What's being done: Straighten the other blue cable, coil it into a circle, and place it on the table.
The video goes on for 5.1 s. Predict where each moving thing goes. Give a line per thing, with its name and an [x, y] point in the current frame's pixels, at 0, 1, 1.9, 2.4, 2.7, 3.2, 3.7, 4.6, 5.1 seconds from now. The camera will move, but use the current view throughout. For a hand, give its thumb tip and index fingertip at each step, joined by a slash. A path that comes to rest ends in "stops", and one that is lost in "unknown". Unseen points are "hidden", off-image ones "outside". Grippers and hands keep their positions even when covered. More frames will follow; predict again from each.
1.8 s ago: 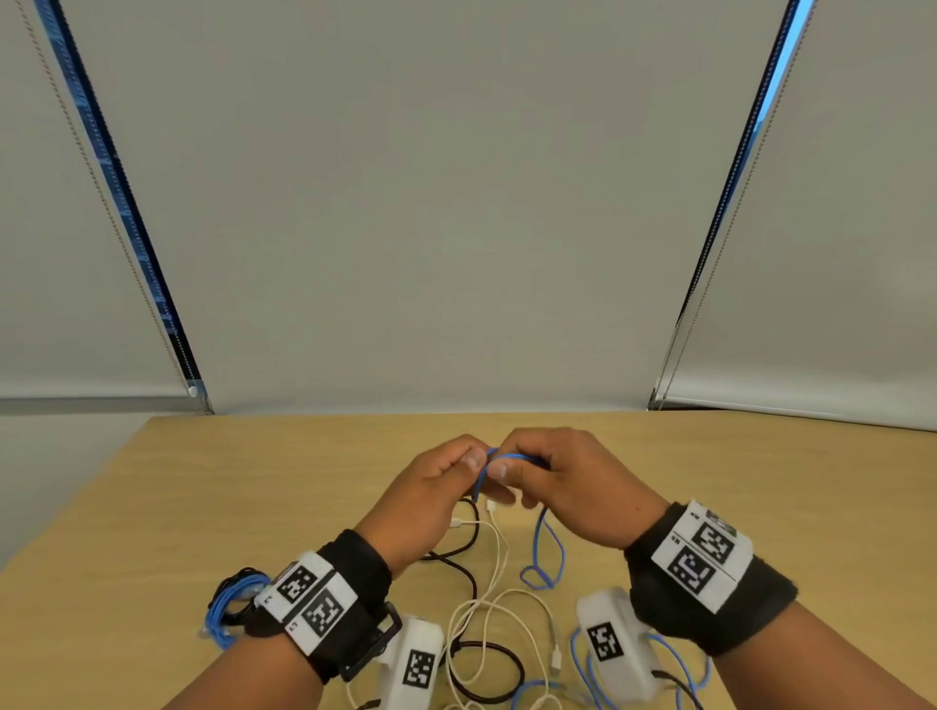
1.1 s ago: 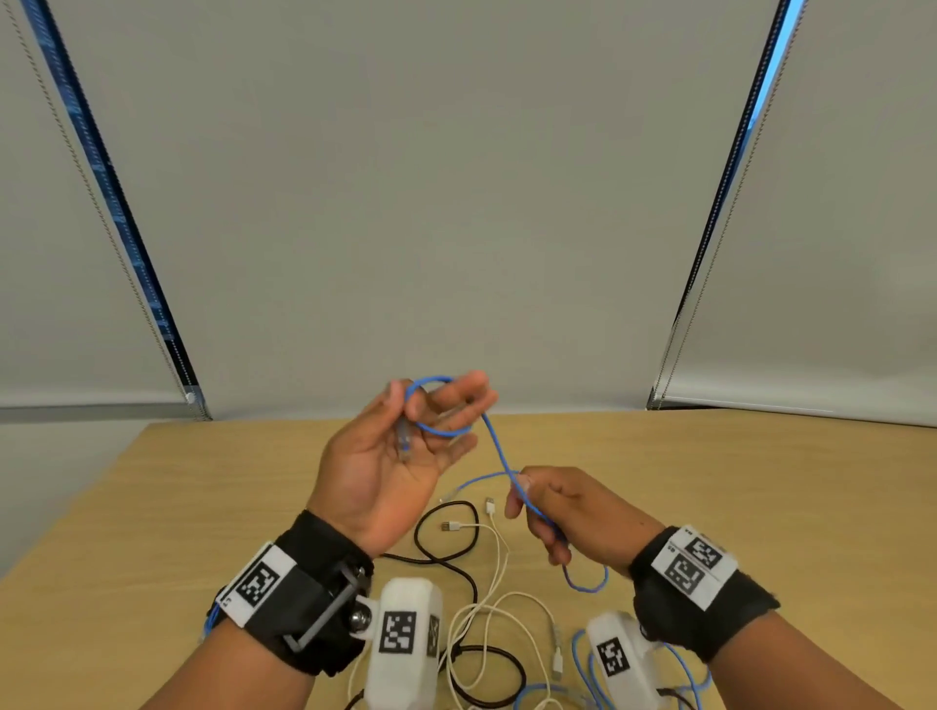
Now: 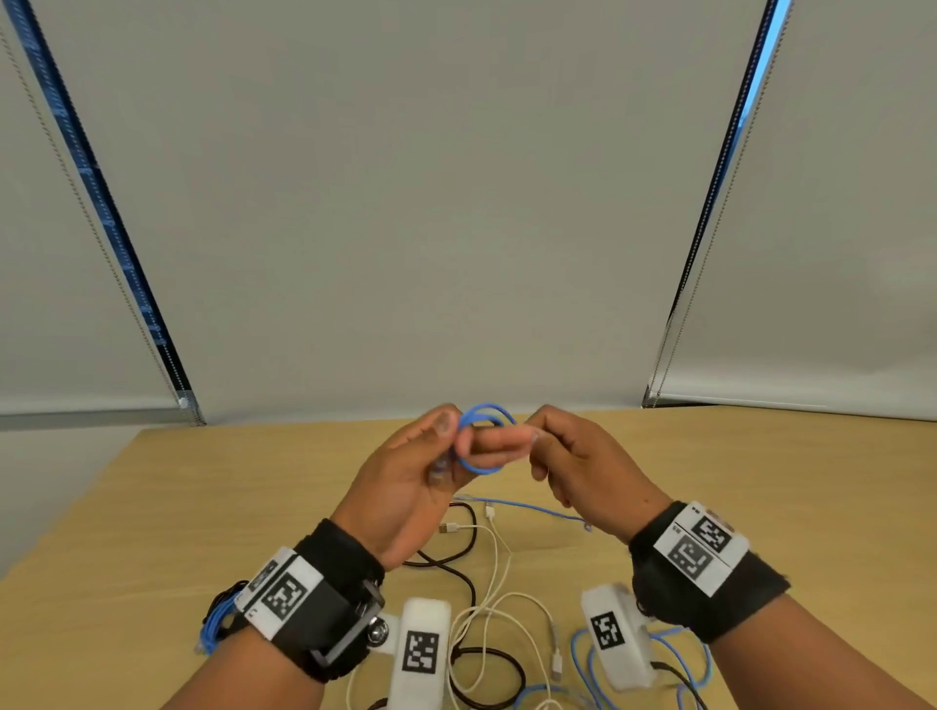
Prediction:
blue network cable: [486, 420] [513, 452] [431, 393] [487, 477] [488, 468] [460, 424] [456, 439] [482, 481] [494, 527]
left hand: [455, 412]/[462, 452] [494, 444]/[506, 483] [404, 364]/[430, 381] [475, 452]/[501, 485] [478, 450]/[495, 484] [417, 409]/[437, 438] [431, 409]/[447, 421] [491, 479]/[499, 497] [481, 485]/[498, 503]
right hand: [527, 430]/[526, 454] [517, 423]/[514, 446] [511, 488]/[497, 497] [508, 445]/[507, 459] [502, 439]/[507, 456] [514, 447]/[496, 459] [487, 491]/[463, 465] [486, 451]/[495, 466] [485, 454]/[492, 473]

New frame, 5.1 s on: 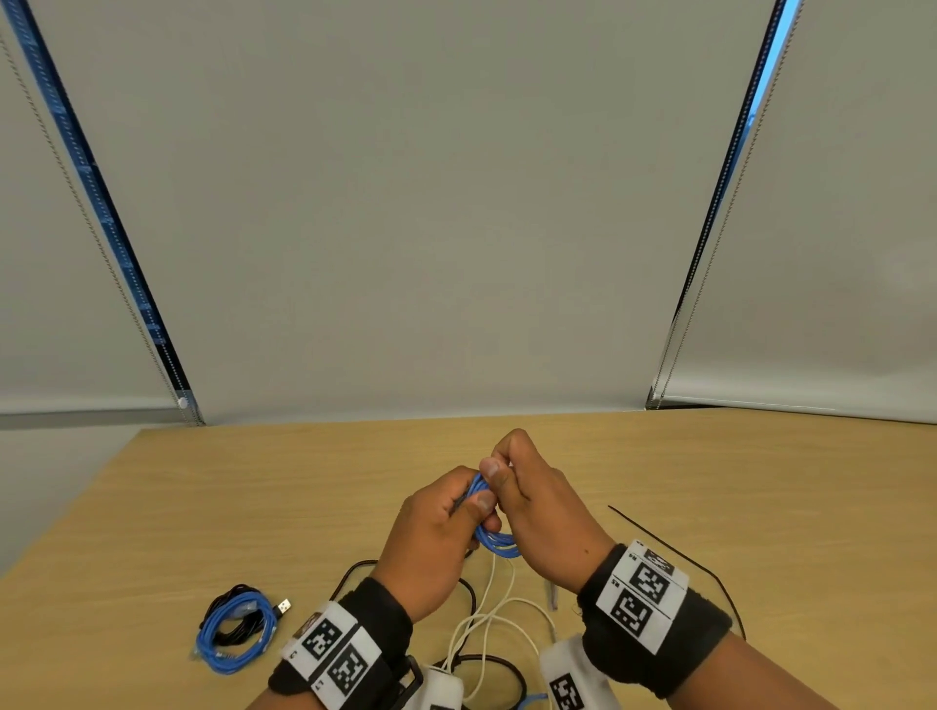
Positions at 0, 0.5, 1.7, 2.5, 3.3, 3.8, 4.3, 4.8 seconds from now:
blue network cable: [495, 534] [487, 500] [471, 461] [482, 472] [465, 511] [478, 502] [475, 516] [485, 512]
left hand: [481, 491]/[499, 510] [471, 471]/[492, 470] [456, 468]/[475, 460] [473, 485]/[492, 481] [440, 498]/[456, 504] [456, 478]/[477, 496] [452, 503]/[469, 512] [461, 501]/[482, 505]
right hand: [486, 459]/[493, 479] [492, 486]/[493, 492] [472, 493]/[472, 489] [476, 502]/[477, 506] [484, 514]/[499, 503] [496, 496]/[491, 515] [517, 507]/[509, 520] [517, 481]/[503, 481]

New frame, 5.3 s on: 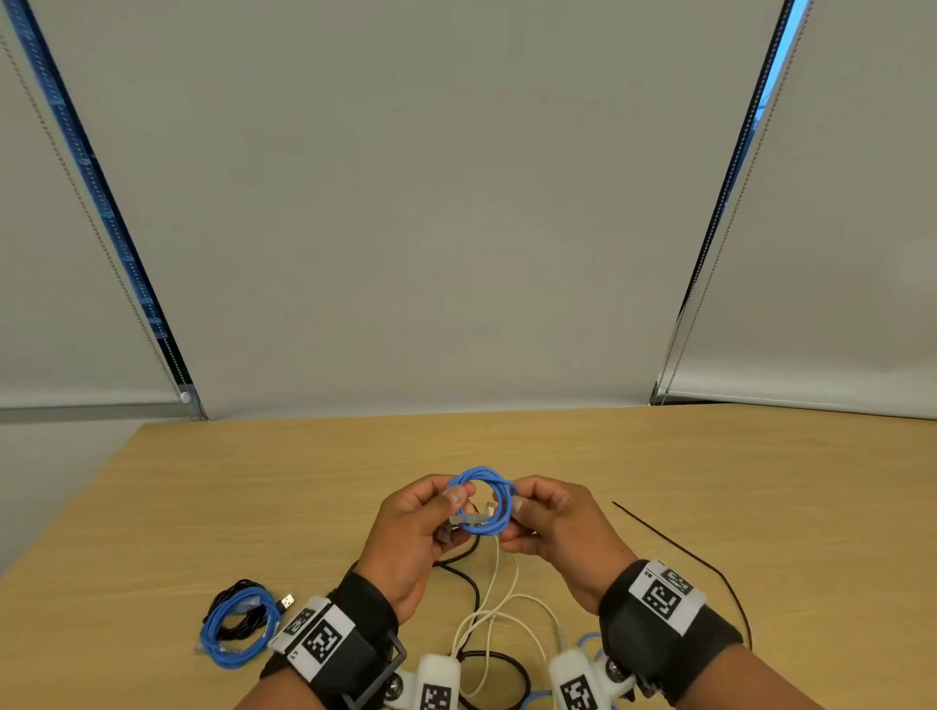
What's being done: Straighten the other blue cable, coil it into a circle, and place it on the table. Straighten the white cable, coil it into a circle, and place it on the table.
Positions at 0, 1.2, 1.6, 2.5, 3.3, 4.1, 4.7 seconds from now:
blue network cable: [482, 501] [444, 542] [341, 556] [233, 615] stops
short white cable: [495, 571] [495, 571] [495, 571] [333, 625] [440, 448] [491, 455] [458, 454]
left hand: [460, 491]/[475, 494] [429, 525]/[429, 534] [320, 546]/[323, 560] [341, 567]/[355, 546] [362, 431]/[386, 439] [466, 468]/[480, 500] [431, 426]/[443, 449]
right hand: [509, 501]/[491, 499] [458, 523]/[469, 523] [401, 551]/[403, 554] [376, 614]/[368, 625] [516, 465]/[512, 481] [511, 427]/[508, 445] [499, 480]/[477, 484]

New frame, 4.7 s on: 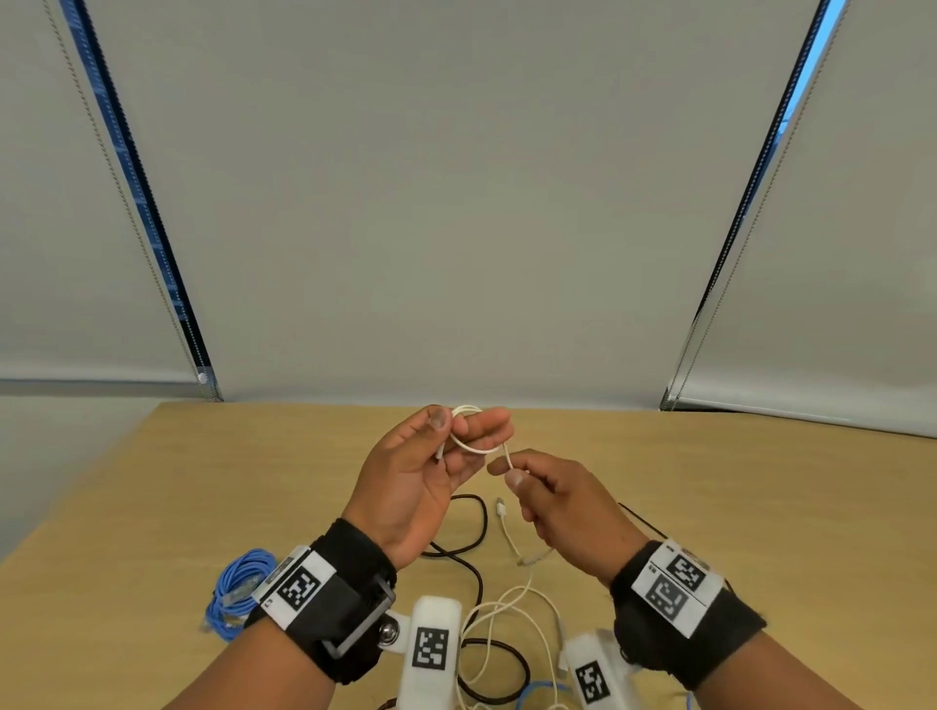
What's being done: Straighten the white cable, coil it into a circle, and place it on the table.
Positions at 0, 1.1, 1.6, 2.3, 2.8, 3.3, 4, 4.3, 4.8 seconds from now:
short white cable: [476, 436] [499, 494] [497, 490] [491, 498] [479, 497] [492, 499] [491, 483] [485, 482] [488, 504]
left hand: [449, 410]/[459, 432] [483, 476]/[505, 492] [475, 468]/[494, 472] [467, 479]/[480, 490] [457, 482]/[478, 487] [476, 481]/[493, 483] [469, 472]/[485, 478] [458, 482]/[467, 473] [474, 483]/[487, 489]
right hand: [512, 468]/[489, 471] [510, 459]/[506, 474] [520, 480]/[514, 477] [511, 483]/[508, 495] [522, 498]/[518, 502] [506, 501]/[501, 499] [510, 499]/[496, 491] [512, 510]/[497, 499] [505, 498]/[500, 510]

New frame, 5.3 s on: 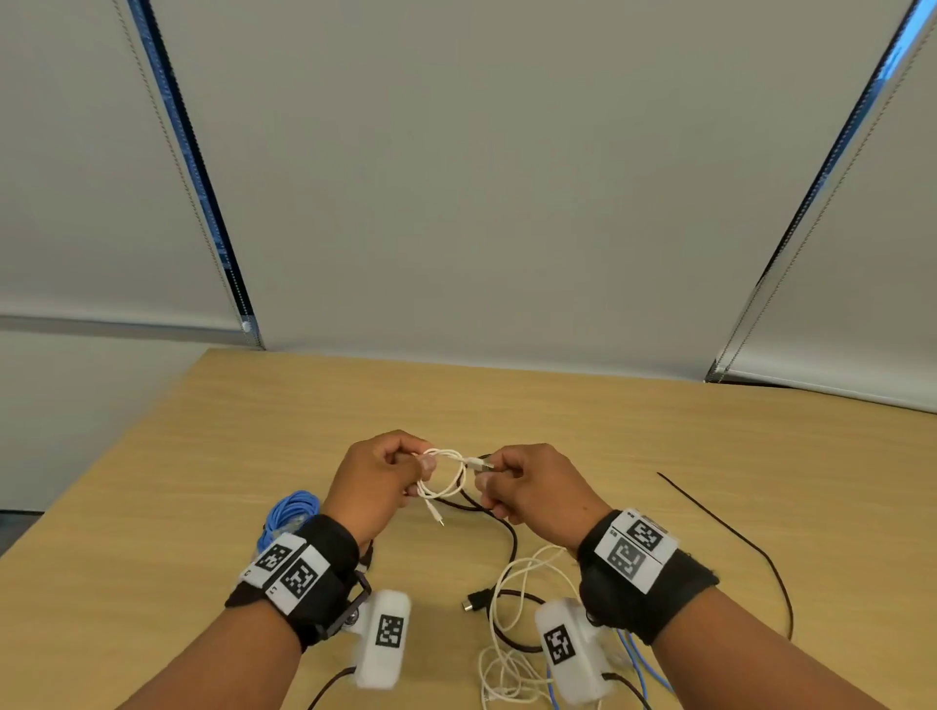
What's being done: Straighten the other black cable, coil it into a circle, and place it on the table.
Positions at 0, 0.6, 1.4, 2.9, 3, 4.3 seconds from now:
short white cable: [444, 474] [296, 508] [331, 537] [331, 537] [331, 537] hidden
thick black cable: [508, 530] [465, 505] [507, 527] [548, 415] [552, 411] [579, 464]
left hand: [426, 460]/[434, 457] [293, 491]/[300, 486] [425, 457]/[429, 469] [429, 352]/[422, 379] [407, 342]/[402, 370] [479, 401]/[493, 436]
right hand: [482, 481]/[479, 490] [385, 562]/[358, 533] [433, 459]/[430, 439] [569, 446]/[559, 420] [583, 443]/[573, 411] [539, 364]/[531, 367]

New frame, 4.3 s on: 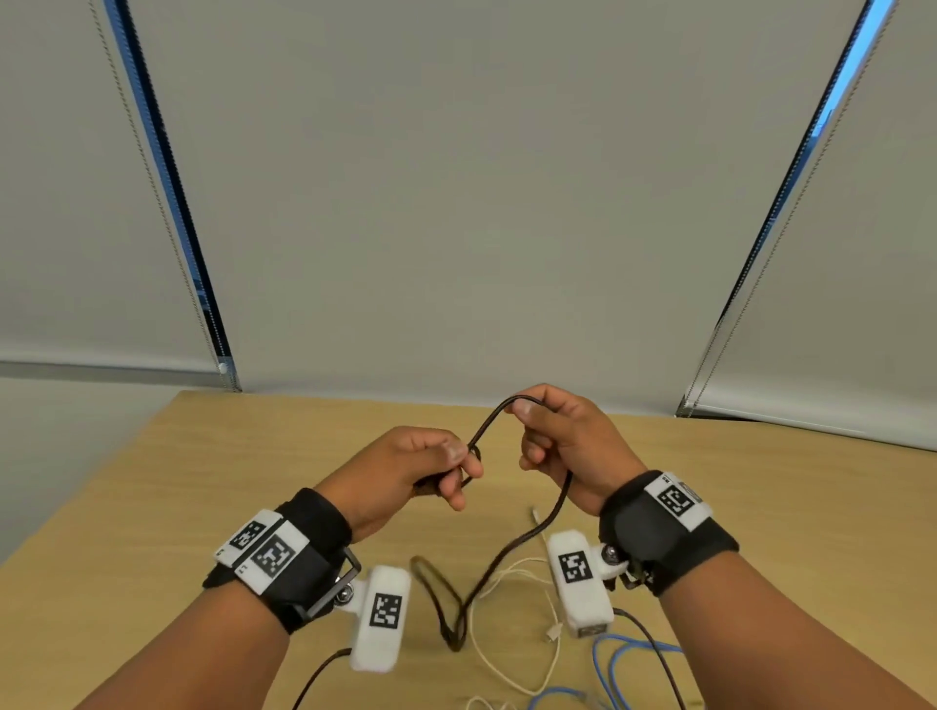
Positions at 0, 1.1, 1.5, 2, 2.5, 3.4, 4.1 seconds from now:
thick black cable: [553, 505] [495, 474] [488, 443] [511, 423] [491, 438] [510, 442] [490, 420]
left hand: [456, 444]/[471, 478] [475, 387]/[477, 419] [471, 410]/[475, 434] [485, 419]/[497, 449] [462, 403]/[473, 440] [485, 411]/[505, 452] [471, 387]/[483, 430]
right hand: [514, 407]/[506, 410] [464, 499]/[478, 503] [493, 443]/[493, 461] [513, 406]/[501, 414] [516, 428]/[518, 451] [515, 417]/[516, 436] [500, 382]/[497, 404]

